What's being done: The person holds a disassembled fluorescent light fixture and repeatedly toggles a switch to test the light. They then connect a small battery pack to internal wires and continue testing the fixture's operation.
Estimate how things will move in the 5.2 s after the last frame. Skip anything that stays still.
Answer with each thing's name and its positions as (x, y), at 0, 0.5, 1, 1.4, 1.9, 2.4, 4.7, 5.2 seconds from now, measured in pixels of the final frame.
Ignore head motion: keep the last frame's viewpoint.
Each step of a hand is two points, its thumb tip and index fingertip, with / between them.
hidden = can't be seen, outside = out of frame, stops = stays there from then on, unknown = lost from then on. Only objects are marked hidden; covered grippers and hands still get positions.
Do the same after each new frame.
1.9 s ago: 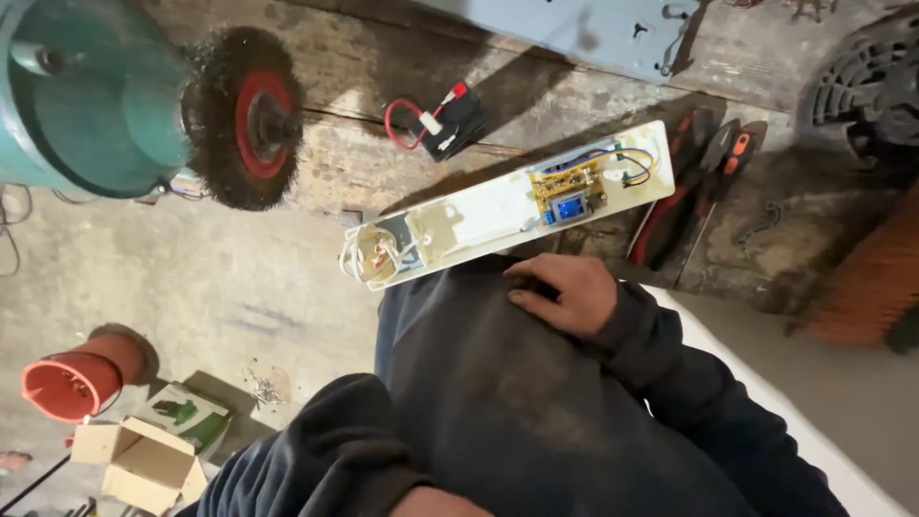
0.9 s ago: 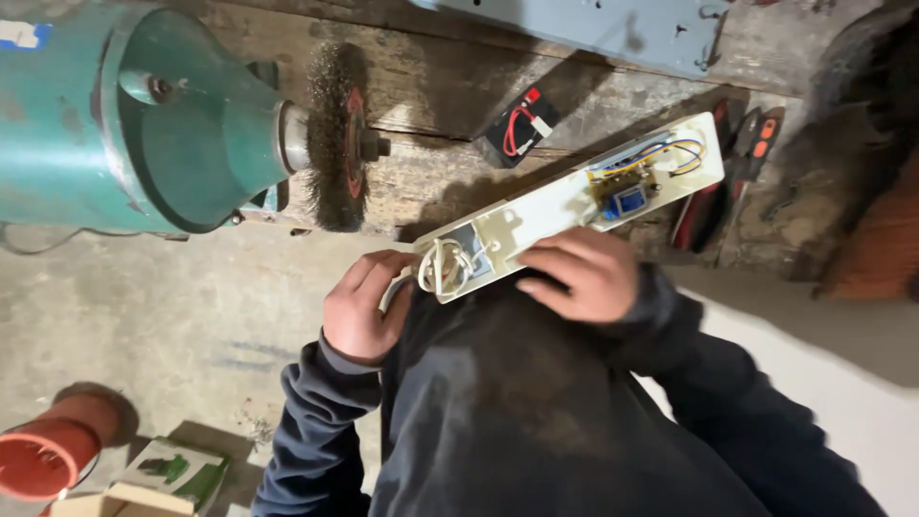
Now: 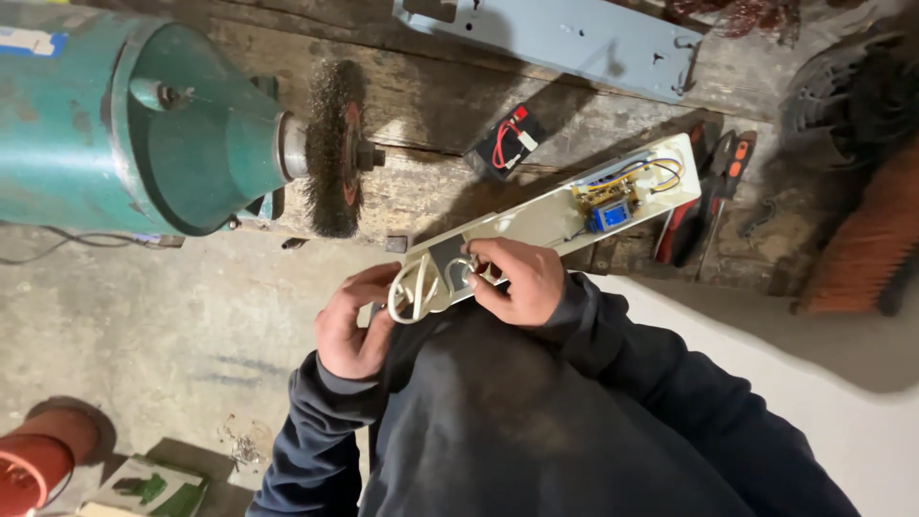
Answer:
white light fixture housing: (554, 223) (550, 223) (549, 227) (553, 221) (523, 248) (561, 289) (695, 209) (695, 209)
white power cord with plug: (415, 289) (317, 337) (201, 426) (330, 345) (370, 321) (407, 345) hidden (345, 351)
black extension cord with black-and-white socket: hidden hidden hidden hidden hidden hidden (50, 318) (190, 245)
left hand: (395, 302)/(388, 292) (257, 341)/(268, 327) (74, 512)/(124, 470) (378, 318)/(359, 295) (425, 314)/(407, 267) (438, 336)/(395, 283) (166, 349)/(173, 348) (299, 387)/(310, 374)
right hand: (472, 276)/(471, 249) (472, 271)/(458, 252) (477, 265)/(463, 246) (473, 268)/(467, 233) (445, 314)/(447, 279) (442, 285)/(434, 266) (447, 336)/(450, 330) (266, 395)/(251, 359)

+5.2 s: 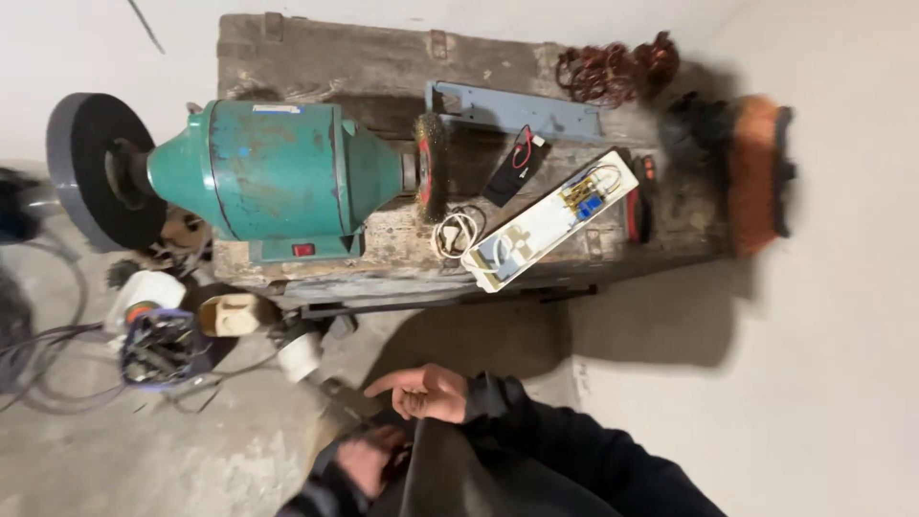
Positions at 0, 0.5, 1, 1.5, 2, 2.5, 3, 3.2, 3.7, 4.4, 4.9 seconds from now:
white power cord with plug: (457, 234) (457, 234) (457, 234) (483, 221) (507, 205) (500, 255) (502, 276) (506, 271) (487, 251) (479, 263) (470, 232)
black extension cord with black-and-white socket: (300, 358) (425, 337) (424, 344) (453, 306) (450, 302) (447, 338) (473, 327) (463, 331) (491, 317) stops
left hand: (403, 454)/(408, 440) (412, 397)/(422, 357) (443, 358)/(433, 344) (480, 305)/(459, 290) (476, 292)/(465, 288) (475, 331)/(469, 327) (501, 321)/(491, 315) (493, 322)/(480, 319) (507, 320)/(492, 312) (495, 327)/(486, 311) (490, 335)/(477, 322)
right hand: (399, 407)/(378, 393) (423, 403)/(422, 406) (461, 306)/(444, 288) (502, 259)/(486, 252) (526, 263)/(511, 246) (516, 289)/(489, 269) (525, 324)/(484, 309) (528, 320)/(504, 309) (543, 296)/(510, 291) (534, 294)/(499, 295) (522, 288)/(484, 286)

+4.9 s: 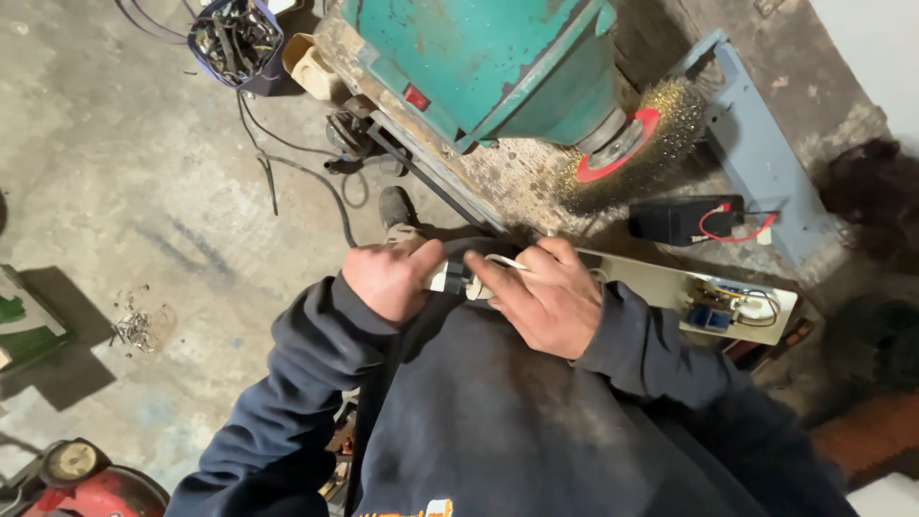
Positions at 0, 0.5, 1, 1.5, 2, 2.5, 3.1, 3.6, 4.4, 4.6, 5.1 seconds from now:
white light fixture housing: (668, 293) (668, 293) (668, 293) (650, 306) (608, 299) (595, 305) stops
white power cord with plug: (488, 277) (485, 268) (497, 263) (456, 240) (506, 227) (495, 245) (493, 268) (493, 269) (497, 264) (495, 261) (494, 258)
black extension cord with black-and-white socket: (447, 276) (429, 281) (439, 266) (430, 252) (494, 258) (496, 265) (497, 275) (497, 275) (499, 271) stops
left hand: (426, 283)/(431, 261) (430, 283)/(440, 260) (439, 300)/(466, 251) (442, 288)/(457, 247) (519, 275)/(516, 242) (521, 288)/(517, 240) (514, 289)/(509, 257) (519, 304)/(512, 257) stops
right hand: (495, 299)/(469, 258) (489, 301)/(447, 280) (491, 297)/(464, 274) (825, 348)/(836, 338) (791, 332)/(789, 316) (779, 337)/(767, 322) (754, 348)/(754, 316) (756, 348)/(749, 317) (747, 348)/(746, 317) (750, 350)/(744, 317) (792, 359)/(748, 317)

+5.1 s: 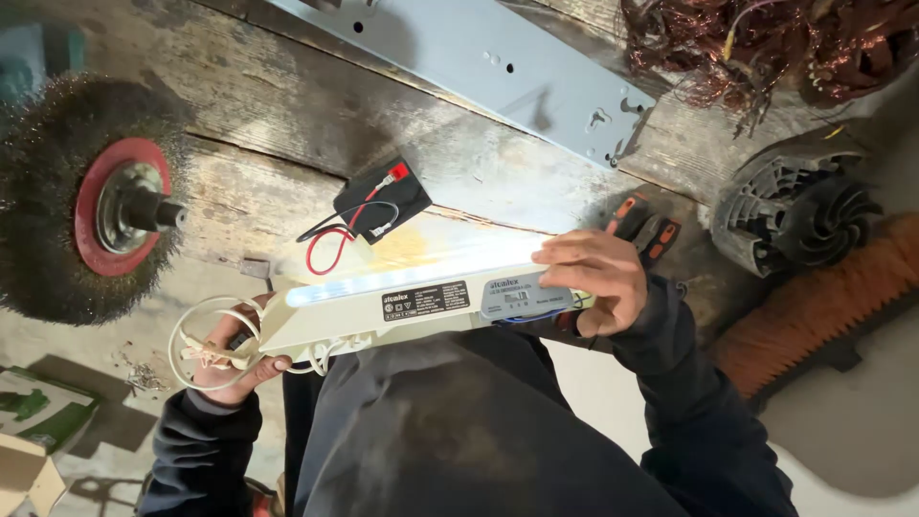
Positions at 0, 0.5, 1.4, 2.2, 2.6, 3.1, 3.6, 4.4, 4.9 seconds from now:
white power cord with plug: (215, 345) (213, 339) (209, 329) (212, 334) (209, 327) (202, 319) stops
left hand: (287, 364)/(269, 302) (284, 359)/(269, 297) (278, 358)/(264, 295) (280, 363)/(263, 296) (276, 360)/(263, 297) (265, 356)/(258, 300) (261, 350)/(250, 294) stops
right hand: (581, 335)/(546, 272) (581, 332)/(548, 272) (573, 336)/(545, 274) (576, 350)/(554, 278) (581, 338)/(548, 280) (590, 318)/(550, 266) stops

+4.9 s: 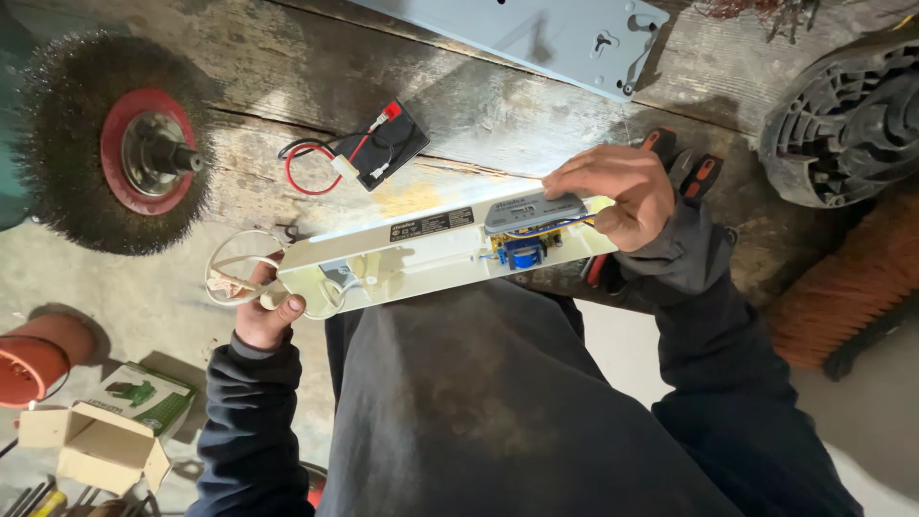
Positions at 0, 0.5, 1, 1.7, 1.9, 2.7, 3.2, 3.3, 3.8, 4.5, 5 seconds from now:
left hand: (297, 302)/(290, 255) (296, 299)/(289, 254) (300, 294)/(293, 247) (292, 291)/(291, 245) (290, 290)/(289, 244) (288, 289)/(288, 243) (285, 285)/(283, 241) (286, 286)/(283, 240) (286, 288)/(288, 241) (291, 289)/(291, 244) (290, 287)/(287, 237)
right hand: (599, 227)/(556, 187) (598, 223)/(555, 184) (598, 208)/(550, 177) (574, 190)/(547, 168) (572, 189)/(548, 168) (585, 185)/(547, 166) (565, 170)/(569, 163) (569, 171)/(586, 159) (563, 165)/(560, 164) (560, 171)/(548, 166) (564, 179)/(550, 163)

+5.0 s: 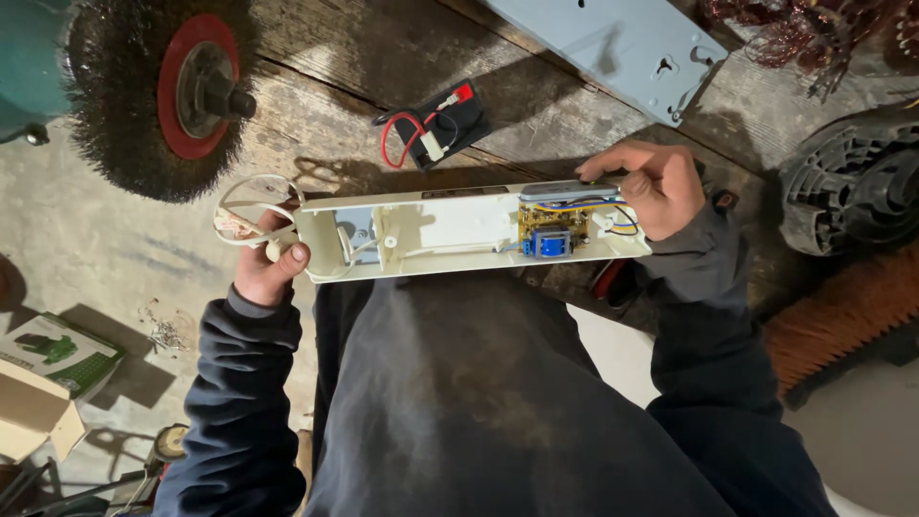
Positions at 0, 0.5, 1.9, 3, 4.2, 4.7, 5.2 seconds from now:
white power cord with plug: (256, 215) (253, 220) (238, 210) (230, 202) (227, 207) (238, 212) (237, 210)
left hand: (303, 251)/(300, 199) (301, 255)/(299, 201) (304, 241)/(286, 193) (292, 239)/(289, 173) (298, 244)/(293, 181) (303, 246)/(299, 182) (302, 246)/(299, 186)
right hand: (622, 182)/(594, 168) (626, 171)/(599, 168) (633, 244)/(597, 212) (569, 280)/(572, 219) (586, 267)/(601, 222) (585, 270)/(598, 223) (570, 277)/(581, 233)

